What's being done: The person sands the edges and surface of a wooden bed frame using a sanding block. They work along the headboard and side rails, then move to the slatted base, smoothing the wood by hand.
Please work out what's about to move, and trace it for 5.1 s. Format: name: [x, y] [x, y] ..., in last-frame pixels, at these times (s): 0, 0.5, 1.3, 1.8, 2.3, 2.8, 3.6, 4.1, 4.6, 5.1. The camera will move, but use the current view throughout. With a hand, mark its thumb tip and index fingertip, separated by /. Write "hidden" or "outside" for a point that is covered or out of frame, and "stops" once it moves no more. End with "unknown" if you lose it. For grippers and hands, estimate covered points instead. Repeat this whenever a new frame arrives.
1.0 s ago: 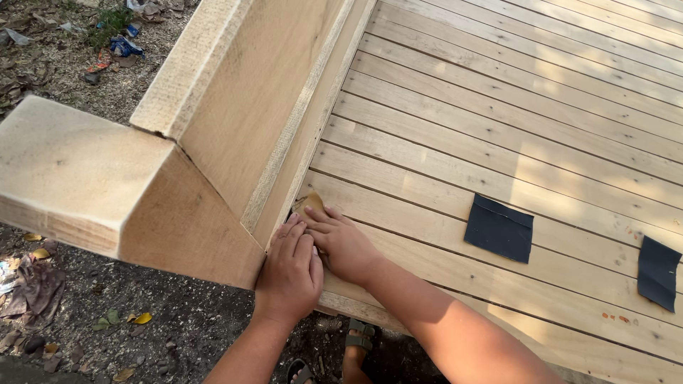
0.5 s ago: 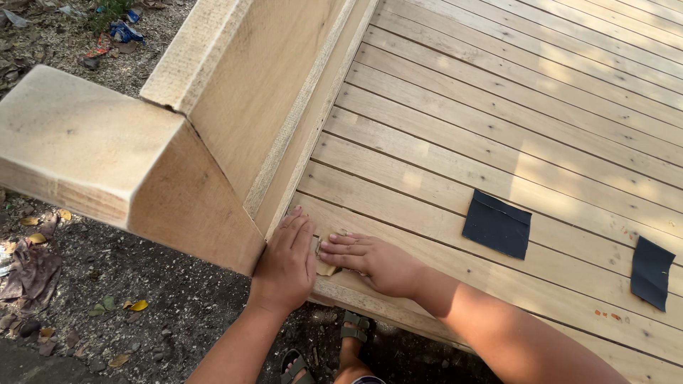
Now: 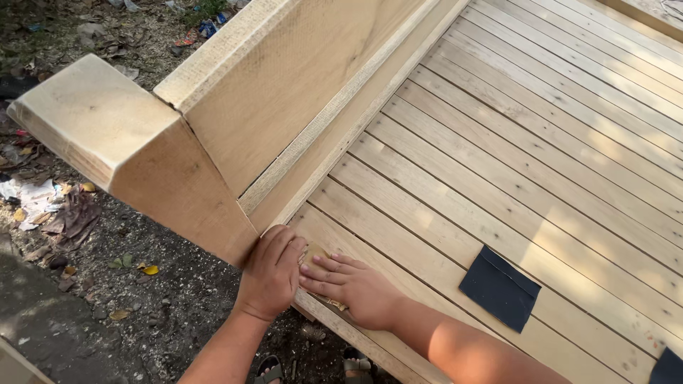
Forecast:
folded tan sandpaper: [317, 267] [280, 245] [293, 260] [274, 247] [280, 235] [310, 206] [301, 217] [281, 250] [288, 245] [287, 240]
left hand: [294, 260]/[298, 242] [268, 267]/[239, 265] [263, 268]/[235, 267] [263, 267]/[236, 268] [264, 268]/[234, 269] [268, 268]/[237, 268] [269, 266]/[237, 268] [270, 268]/[241, 268] [276, 271]/[244, 262] [279, 254]/[275, 251]
right hand: [342, 304]/[304, 281] [298, 281]/[264, 259] [315, 291]/[279, 271] [299, 285]/[267, 257] [310, 248]/[279, 232] [314, 242]/[289, 221] [314, 250]/[286, 231] [312, 259]/[284, 243] [311, 270]/[293, 259] [365, 215]/[370, 194]

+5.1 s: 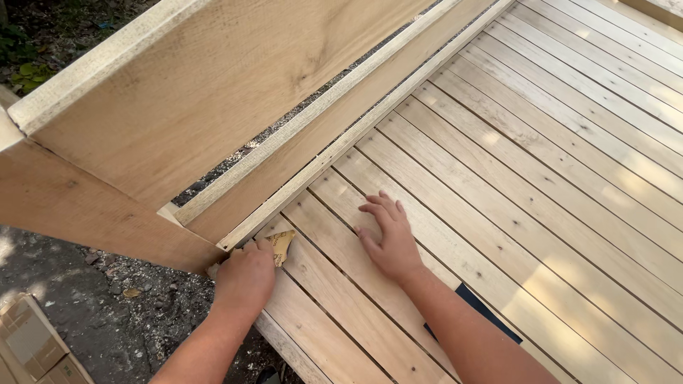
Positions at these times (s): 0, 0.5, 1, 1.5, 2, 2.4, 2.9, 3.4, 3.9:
folded tan sandpaper: [277, 246] [336, 194] [411, 117] [349, 168] [258, 243] [352, 166] [390, 136] [302, 213] [303, 220]
left hand: [268, 259]/[265, 256] [342, 198]/[328, 206] [409, 128]/[404, 135] [345, 177]/[342, 184] [271, 254]/[256, 260] [360, 172]/[350, 179] [387, 146]/[382, 152] [303, 227]/[296, 229] [312, 233]/[300, 236]
right hand: [357, 231]/[365, 210] [385, 210]/[416, 186] [371, 225]/[403, 194] [377, 209]/[405, 184] [380, 202]/[406, 179] [375, 213]/[405, 188] [374, 217]/[403, 191] [387, 203]/[413, 179] [385, 206]/[412, 183]

